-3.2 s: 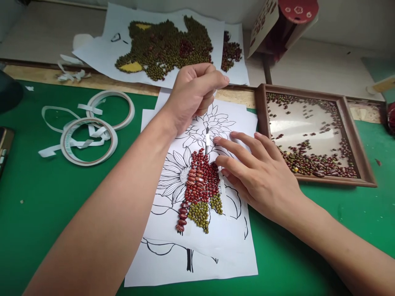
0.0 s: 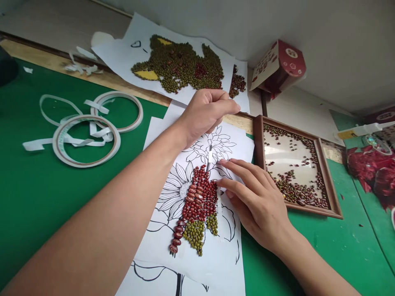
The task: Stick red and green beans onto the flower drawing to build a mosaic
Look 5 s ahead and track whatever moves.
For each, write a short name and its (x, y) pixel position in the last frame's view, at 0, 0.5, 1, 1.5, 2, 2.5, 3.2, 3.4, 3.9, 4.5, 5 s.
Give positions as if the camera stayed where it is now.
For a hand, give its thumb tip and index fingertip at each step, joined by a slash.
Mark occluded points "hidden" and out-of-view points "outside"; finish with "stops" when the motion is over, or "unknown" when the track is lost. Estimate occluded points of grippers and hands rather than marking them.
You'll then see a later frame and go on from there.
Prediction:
left hand: (242, 107)/(216, 111) (241, 108)/(216, 112) (241, 107)/(216, 111) (247, 108)/(217, 106) (242, 107)/(215, 107) (244, 106)/(215, 110) (243, 108)/(216, 111) (242, 109)/(215, 111) (253, 104)/(214, 107) (245, 107)/(214, 110) (245, 110)/(214, 114)
right hand: (232, 189)/(219, 184) (227, 185)/(217, 181) (224, 185)/(215, 179) (224, 186)/(214, 178) (224, 186)/(215, 179) (226, 186)/(218, 182) (230, 189)/(218, 185) (231, 189)/(217, 184) (229, 188)/(217, 183) (229, 186)/(218, 181) (231, 190)/(219, 183)

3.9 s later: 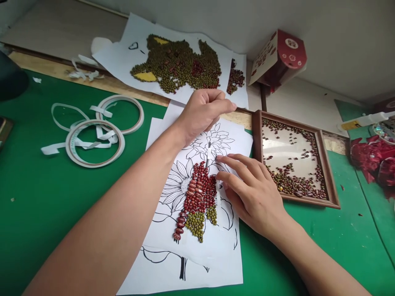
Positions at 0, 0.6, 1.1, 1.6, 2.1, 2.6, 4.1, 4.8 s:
left hand: (248, 102)/(210, 107) (241, 105)/(210, 110) (241, 108)/(211, 114) (243, 108)/(209, 114) (244, 109)/(211, 113) (242, 104)/(210, 112) (242, 111)/(213, 109) (245, 113)/(210, 111)
right hand: (228, 182)/(217, 178) (228, 181)/(218, 176) (229, 185)/(218, 178) (229, 179)/(219, 177) (264, 150)/(254, 149) (277, 142)/(273, 131) (228, 170)/(225, 168) (230, 176)/(222, 176)

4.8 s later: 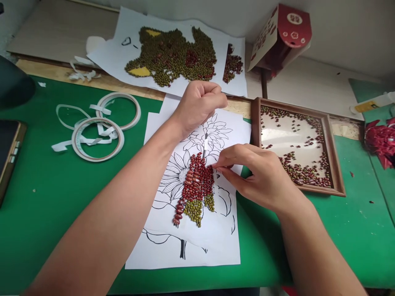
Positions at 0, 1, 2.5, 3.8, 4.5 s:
left hand: (238, 100)/(203, 101) (228, 101)/(203, 101) stops
right hand: (225, 164)/(217, 165) (227, 163)/(215, 167) (229, 171)/(213, 172) stops

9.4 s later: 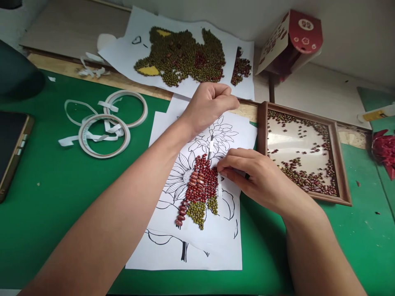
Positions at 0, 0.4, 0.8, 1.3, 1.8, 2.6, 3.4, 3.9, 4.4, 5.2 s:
right hand: (226, 166)/(218, 173) (226, 167)/(218, 174) (227, 167)/(219, 175) (227, 168)/(218, 174) (227, 166)/(217, 174) (227, 168)/(218, 172) (228, 170)/(218, 171) (224, 168)/(219, 171) (232, 176)/(229, 180) (228, 170)/(218, 170)

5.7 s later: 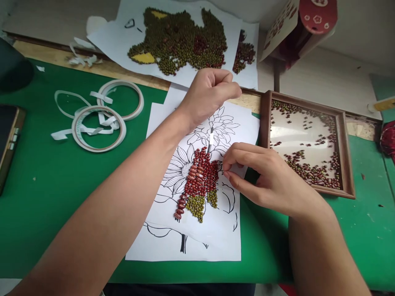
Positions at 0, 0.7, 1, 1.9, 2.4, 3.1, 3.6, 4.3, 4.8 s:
white tape backing strip: (220, 182) (220, 182) (220, 182) (226, 191) (234, 209) (238, 151) (234, 140) (223, 148) (223, 145)
left hand: (241, 90)/(215, 92) (242, 91)/(214, 94) (243, 92)/(216, 92) (252, 93)/(215, 93) (246, 92)/(216, 93) (251, 89)/(216, 95) (263, 88)/(217, 96) (251, 94)/(217, 96) (247, 93)/(217, 94)
right hand: (231, 172)/(226, 175) (224, 175)/(217, 172) (229, 171)/(221, 176) (243, 200)/(242, 204) (247, 221)/(245, 216) (253, 140)/(250, 134) (249, 142)/(240, 136) (242, 149)/(233, 153) (244, 150)/(234, 147)

